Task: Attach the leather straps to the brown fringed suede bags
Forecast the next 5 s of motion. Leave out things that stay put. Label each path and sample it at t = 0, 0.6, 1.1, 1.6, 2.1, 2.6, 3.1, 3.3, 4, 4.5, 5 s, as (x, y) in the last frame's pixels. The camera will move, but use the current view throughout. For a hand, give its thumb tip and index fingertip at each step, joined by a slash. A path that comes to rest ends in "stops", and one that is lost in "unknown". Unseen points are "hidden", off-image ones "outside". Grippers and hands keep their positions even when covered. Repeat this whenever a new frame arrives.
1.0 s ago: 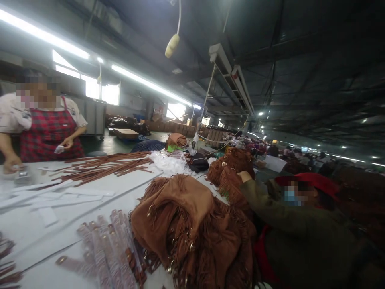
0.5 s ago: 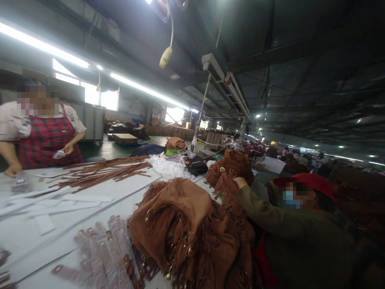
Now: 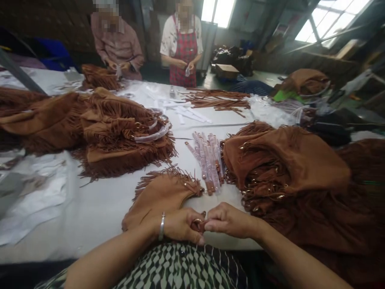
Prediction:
brown fringed suede bag: (158, 201) (172, 189) (168, 193) (165, 196) (161, 200) (161, 200) (161, 200) (161, 200) (162, 195) (153, 198) (148, 203)
plastic-wrapped leather strap: (203, 225) hidden hidden hidden (197, 181) (209, 182) (216, 181) (214, 185) (224, 191) (215, 189) (210, 206)
left hand: (206, 248)/(198, 239) (209, 219)/(207, 220) unknown
right hand: (207, 227)/(215, 234) (207, 215)/(211, 218) unknown

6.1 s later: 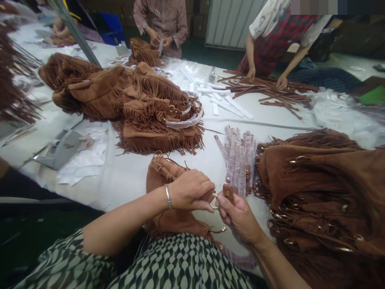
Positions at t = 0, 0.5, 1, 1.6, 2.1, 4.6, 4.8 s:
brown fringed suede bag: (167, 201) (170, 198) (170, 198) (173, 197) (169, 196) (185, 184) (173, 199)
plastic-wrapped leather strap: (248, 257) (252, 257) (239, 242) (240, 241) (243, 233) outside (256, 264)
left hand: (216, 213)/(212, 190) (215, 218)/(217, 202) (214, 215)/(217, 198) (217, 211)/(216, 195) (215, 207)/(214, 195) (245, 216)/(254, 205) (223, 196)/(227, 186)
right hand: (219, 194)/(219, 203) (218, 200)/(218, 211) (220, 197)/(217, 209) (220, 194)/(219, 202) (220, 190)/(223, 201) (266, 213)/(258, 219) (232, 192)/(228, 195)

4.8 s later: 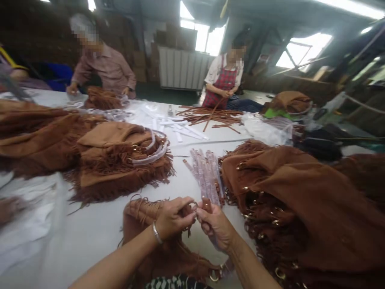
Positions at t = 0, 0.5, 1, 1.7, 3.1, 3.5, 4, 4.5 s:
brown fringed suede bag: (150, 237) (149, 229) (150, 224) (149, 226) (148, 220) stops
plastic-wrapped leather strap: (227, 261) (223, 231) (217, 223) (208, 225) (196, 217) (205, 216) (202, 220) (208, 220)
left hand: (194, 212)/(194, 202) (189, 210)/(190, 200) (188, 210)/(188, 200) (189, 207)/(187, 200) (185, 200)/(184, 191) (187, 207)/(186, 198) (187, 207)/(185, 199) (186, 211)/(185, 204)
right hand: (198, 206)/(198, 210) (195, 193)/(198, 202) (191, 191)/(195, 201) (190, 197)/(190, 203) (189, 192)/(186, 197) (188, 190)/(191, 200) (189, 194)/(189, 204) (185, 194)/(187, 203)

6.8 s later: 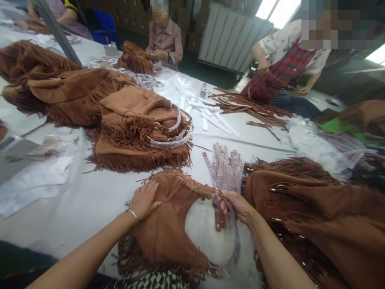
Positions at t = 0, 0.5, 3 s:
brown fringed suede bag: (165, 221) (163, 218) (142, 114)
plastic-wrapped leather strap: (235, 237) (226, 233) (186, 113)
brown fringed suede bag: (322, 205) (322, 205) (165, 235)
left hand: (159, 200)/(159, 184) (158, 210)/(154, 205) (146, 197)/(141, 192)
right hand: (220, 190)/(218, 200) (225, 240)/(227, 237) (201, 205)/(202, 195)

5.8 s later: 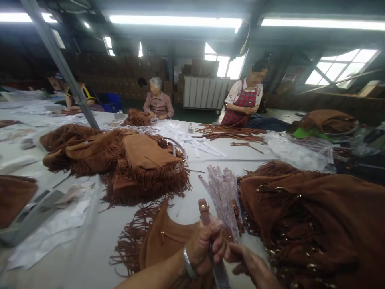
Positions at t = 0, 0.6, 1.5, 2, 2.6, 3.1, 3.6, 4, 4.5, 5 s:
brown fringed suede bag: (165, 241) (165, 241) (178, 243) (162, 248) (162, 252) (168, 256) (170, 252) stops
plastic-wrapped leather strap: (215, 257) (217, 225) (230, 228) (209, 218) (196, 226) (217, 238) (209, 237) (215, 229) (212, 213) (214, 242)
left hand: (219, 221)/(213, 240) (221, 224)/(221, 241) (203, 206)/(206, 209) (167, 192)/(172, 199) (173, 210)/(179, 218) (186, 220)/(188, 227) (184, 218)/(185, 221) (189, 219)/(190, 224) (191, 221)/(197, 228) (189, 220)/(195, 232)
right hand: (242, 237)/(225, 237) (215, 205)/(212, 215) (220, 208)/(216, 211) (200, 201)/(198, 210) (187, 202)/(185, 209) (187, 220)/(192, 229) (193, 218)/(194, 222) (194, 219)/(198, 226) (196, 215)/(198, 218) (200, 219)/(199, 230)

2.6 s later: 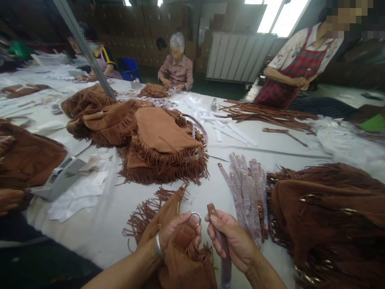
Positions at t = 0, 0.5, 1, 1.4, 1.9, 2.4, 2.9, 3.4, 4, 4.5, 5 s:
brown fringed suede bag: (174, 249) (181, 259) (184, 256) (185, 257) (185, 255) (183, 256) (181, 252) (177, 247) (172, 243) (174, 244) (172, 239)
plastic-wrapped leather strap: (224, 253) (257, 284) (246, 283) (258, 274) (252, 242) (248, 279) (294, 248) (289, 265) (296, 274) (290, 268) (323, 284)
left hand: (191, 213)/(198, 225) (209, 235)/(209, 241) (207, 234)/(206, 234) (214, 240)/(214, 242) (216, 240)/(224, 253) (215, 241)/(222, 260) (224, 249)/(224, 257) (231, 256)/(224, 256) (229, 263)/(223, 260) (232, 269)/(225, 265) (241, 287)/(230, 285)
right hand: (213, 213)/(208, 218) (212, 239)/(217, 251) (221, 244)/(220, 242) (223, 246)/(227, 252) (227, 240)/(227, 239) (228, 238)/(224, 248) (239, 247)/(237, 249) (253, 263)/(238, 248) (254, 259)/(245, 259) (246, 258)/(246, 261) (257, 270)/(254, 278)

